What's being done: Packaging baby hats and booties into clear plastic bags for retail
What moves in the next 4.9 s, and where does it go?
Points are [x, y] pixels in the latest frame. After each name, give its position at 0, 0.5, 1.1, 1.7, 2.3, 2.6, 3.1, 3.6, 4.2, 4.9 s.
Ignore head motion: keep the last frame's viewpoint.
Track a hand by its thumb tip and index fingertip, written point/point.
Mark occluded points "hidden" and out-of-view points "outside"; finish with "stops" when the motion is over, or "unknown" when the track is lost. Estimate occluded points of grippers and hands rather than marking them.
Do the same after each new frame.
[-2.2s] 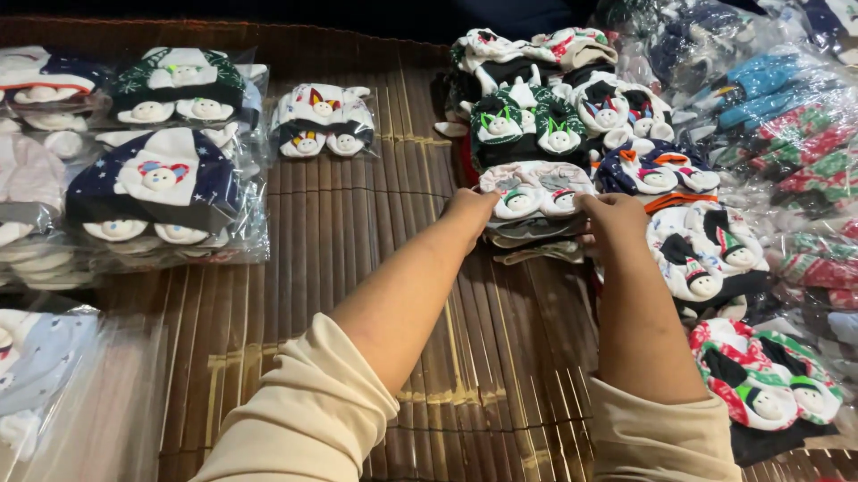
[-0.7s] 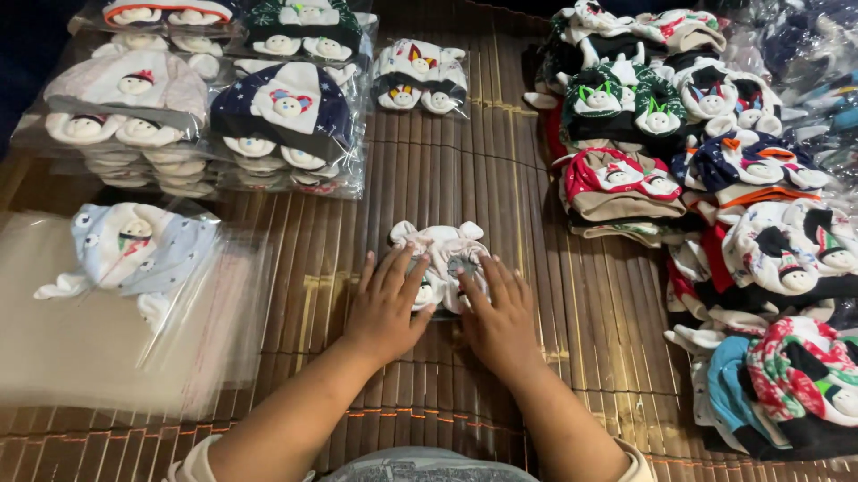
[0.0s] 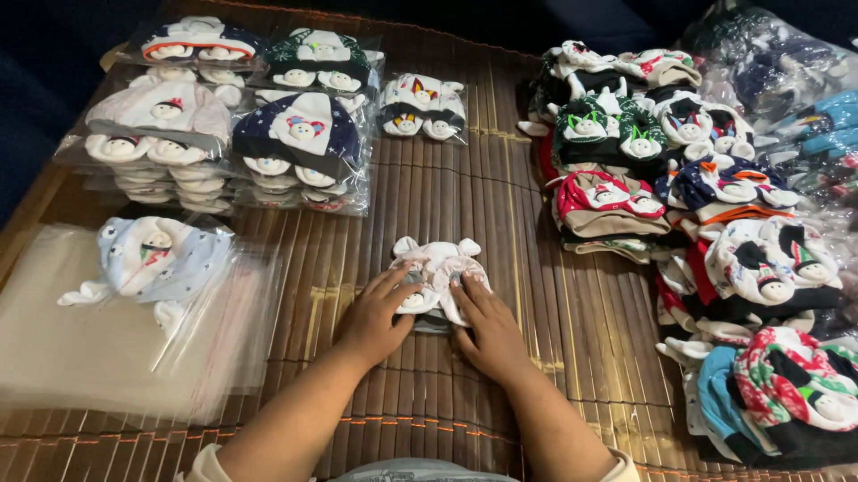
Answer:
pale pink baby hat with ears and grey brim: [438, 281] [438, 281] [438, 281] [438, 281] [438, 281] [438, 281] [440, 269] [451, 268] [455, 268] [444, 277]
pale pink bootie with green-hatted snowman: [413, 289] [368, 273] [366, 264] [361, 274] stops
pale pink bootie with snowman face: [463, 288] [498, 274] [515, 273] [516, 277] [516, 279] [529, 273] [477, 284] [466, 296] [478, 306] [459, 321]
left hand: [409, 313]/[424, 287] [355, 301]/[372, 276] [393, 307]/[394, 266] [397, 304]/[386, 271] [424, 309]/[442, 284] [439, 309]/[443, 295] [437, 273]/[441, 272] [455, 271]/[459, 258] [452, 293]/[462, 284] [406, 310]/[431, 285]
right hand: [458, 330]/[451, 284] [513, 292]/[515, 258] [496, 309]/[493, 269] [506, 316]/[496, 276] [507, 312]/[498, 279] [533, 302]/[525, 274] [465, 317]/[464, 289] [439, 324]/[429, 309] [461, 325]/[466, 306] [473, 330]/[462, 302]

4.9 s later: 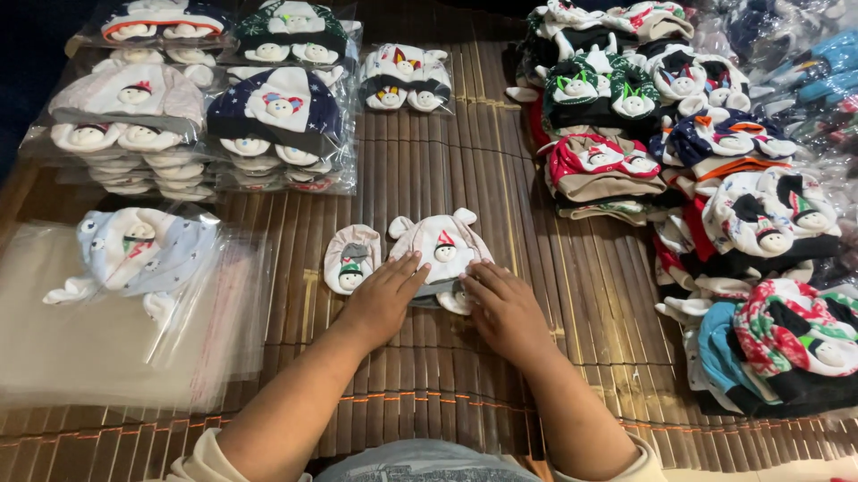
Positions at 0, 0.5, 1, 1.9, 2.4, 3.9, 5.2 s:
pale pink bootie with green-hatted snowman: [353, 260] [353, 260] [363, 254] [470, 248] [438, 281] [420, 291] [410, 307]
left hand: [406, 290]/[430, 263] [409, 297]/[429, 269] [412, 323]/[435, 263] [423, 289]/[430, 263] [423, 252]/[431, 244] [405, 278]/[416, 256] [398, 295]/[386, 277]
right hand: [475, 307]/[462, 279] [445, 297]/[443, 263] [340, 300]/[352, 252] [466, 277]/[468, 234] [430, 312]/[421, 277] [398, 321]/[414, 281] [475, 293]/[489, 279]

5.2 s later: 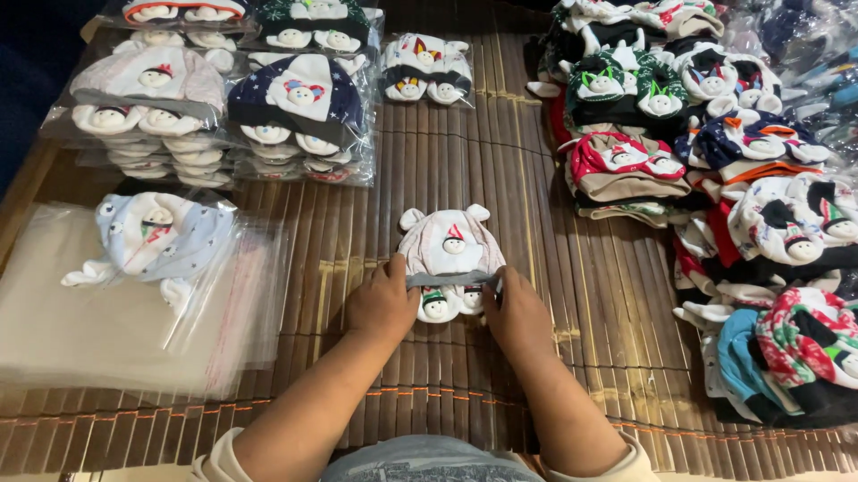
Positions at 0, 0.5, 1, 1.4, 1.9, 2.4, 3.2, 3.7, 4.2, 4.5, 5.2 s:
pale pink baby hat with ears and grey brim: [450, 246] [451, 247] [450, 251] [450, 261] [456, 259] [449, 260] [448, 260] [451, 262] [446, 262] stops
left hand: [408, 292]/[397, 273] [406, 283]/[411, 268] [407, 283]/[412, 276] [402, 287]/[407, 284] [425, 272]/[422, 258] [447, 274]/[444, 233] [447, 294]/[440, 250] [440, 272]/[427, 233] [447, 280]/[420, 225] [449, 281]/[419, 220] [443, 286]/[421, 233]
right hand: [486, 292]/[500, 278] [495, 293]/[503, 287] [494, 303]/[496, 293] [493, 316]/[495, 304] [486, 287]/[494, 276] [454, 276]/[456, 243] [453, 296]/[458, 256] [465, 281]/[465, 247] [452, 280]/[468, 239] [452, 280]/[468, 232] [455, 292]/[468, 244]

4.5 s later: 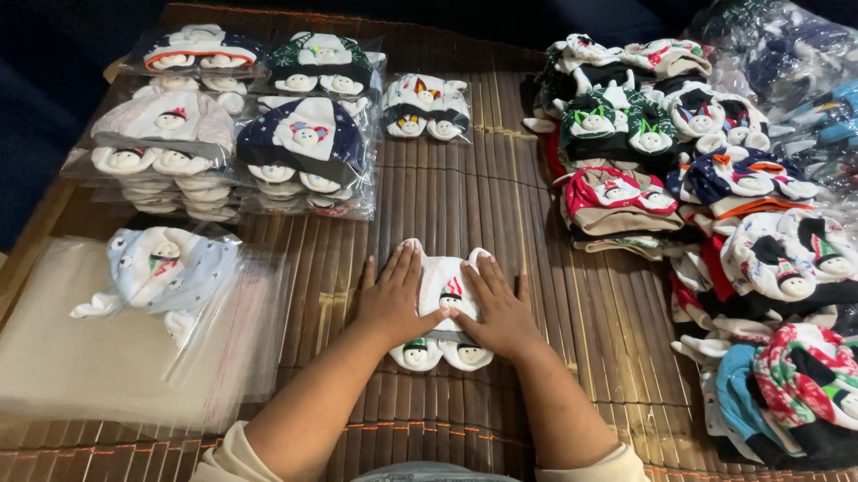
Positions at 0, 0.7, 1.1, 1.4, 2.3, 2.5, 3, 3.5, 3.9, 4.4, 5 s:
pale pink baby hat with ears and grey brim: [446, 295] [446, 295] [446, 295] [446, 295] [446, 295] [446, 295] [446, 295] [446, 295] [446, 295] [447, 299] [533, 310]
pale pink bootie with green-hatted snowman: [417, 351] [417, 351] [417, 351] [417, 351] [417, 351] [417, 351] [417, 351] [417, 351] [417, 351] [417, 351] [536, 375]
pale pink bootie with snowman face: [468, 352] [468, 352] [468, 352] [468, 352] [468, 352] [468, 352] [468, 352] [468, 352] [468, 352] [471, 357] [579, 357]
clear plastic bag: hidden hidden hidden hidden [153, 346] [165, 344] [258, 334] [348, 340] [388, 337] [373, 334] [365, 332]
left hand: [447, 313]/[417, 252] [441, 318]/[419, 265] [336, 315]/[319, 269] [226, 339]/[166, 301] [260, 365]/[272, 333] [271, 378]/[278, 344] [256, 323]/[240, 292] [366, 324]/[345, 281] [399, 334]/[380, 294] [398, 341]/[382, 294] [419, 348]/[431, 306]
right hand: [449, 312]/[466, 264] [452, 324]/[465, 276] [472, 305]/[476, 278] [472, 308]/[475, 282] [314, 366]/[303, 313] [296, 328]/[276, 314] [351, 320]/[329, 323] [446, 316]/[424, 311] [490, 322]/[504, 325] [480, 330]/[498, 315] [557, 319]/[573, 295]

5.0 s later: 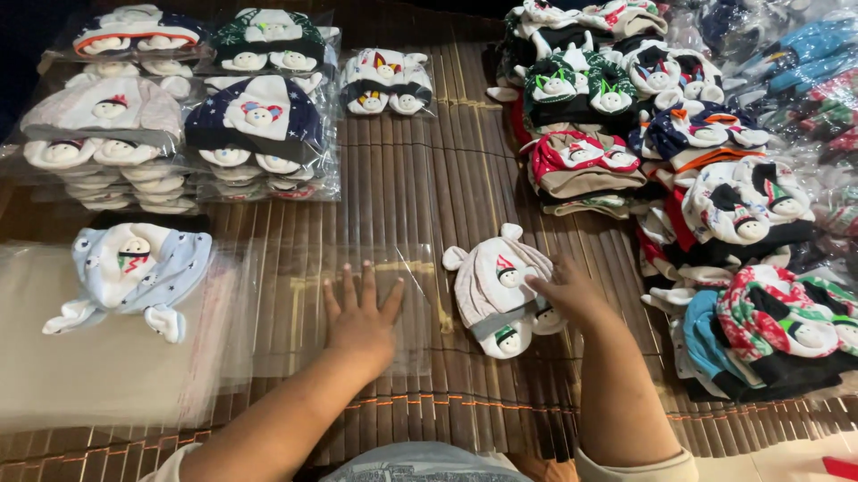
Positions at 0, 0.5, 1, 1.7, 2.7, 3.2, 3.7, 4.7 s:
pale pink baby hat with ears and grey brim: [503, 278] [500, 275] [484, 262] [484, 270] [529, 250] [488, 298] [474, 312] [458, 279]
clear plastic bag: [335, 315] [337, 306] [337, 306] [337, 311] [391, 225] [385, 223] [396, 229] [396, 244]
left hand: [392, 326]/[401, 284] [476, 318]/[491, 311] [464, 314]/[476, 292] [427, 320]/[399, 279] [426, 299]/[438, 273] [422, 293]/[430, 272] [421, 294]/[431, 266] [428, 292]/[419, 290]
right hand: [526, 286]/[542, 261] [511, 291]/[541, 265] [480, 317]/[487, 272] [493, 312]/[484, 285] [546, 297]/[553, 270] [540, 343]/[538, 302] [518, 342]/[508, 306] [488, 315]/[493, 289]

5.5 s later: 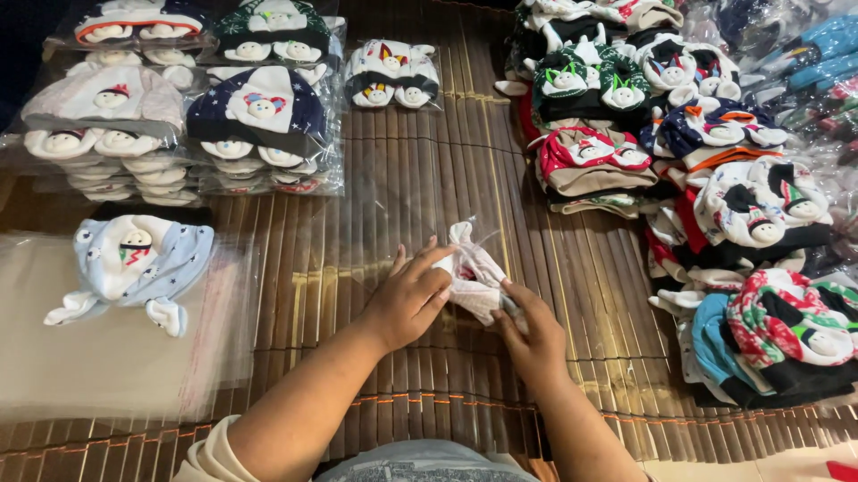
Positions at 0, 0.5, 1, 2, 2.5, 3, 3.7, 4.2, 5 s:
pale pink baby hat with ears and grey brim: [472, 278] [443, 282] [453, 281] [448, 259] [444, 255] [453, 266] [443, 254] [441, 250] [434, 245]
clear plastic bag: [413, 238] [418, 244] [421, 252] [433, 256] [439, 264] [448, 273] [446, 274] [445, 274] [447, 284]
left hand: [447, 293]/[443, 288] [465, 304]/[466, 296] [470, 323]/[470, 264] [486, 347]/[516, 295] [485, 352]/[515, 303] [483, 357]/[515, 305] [488, 369]/[521, 321] [485, 373]/[521, 326] [382, 290]/[357, 253]
right hand: [497, 316]/[508, 285] [470, 334]/[472, 300] [498, 340]/[496, 295] [491, 327]/[494, 307] [480, 321]/[481, 299] [465, 314]/[462, 290] [435, 300]/[420, 275] [424, 309]/[414, 280] [550, 312]/[540, 299]

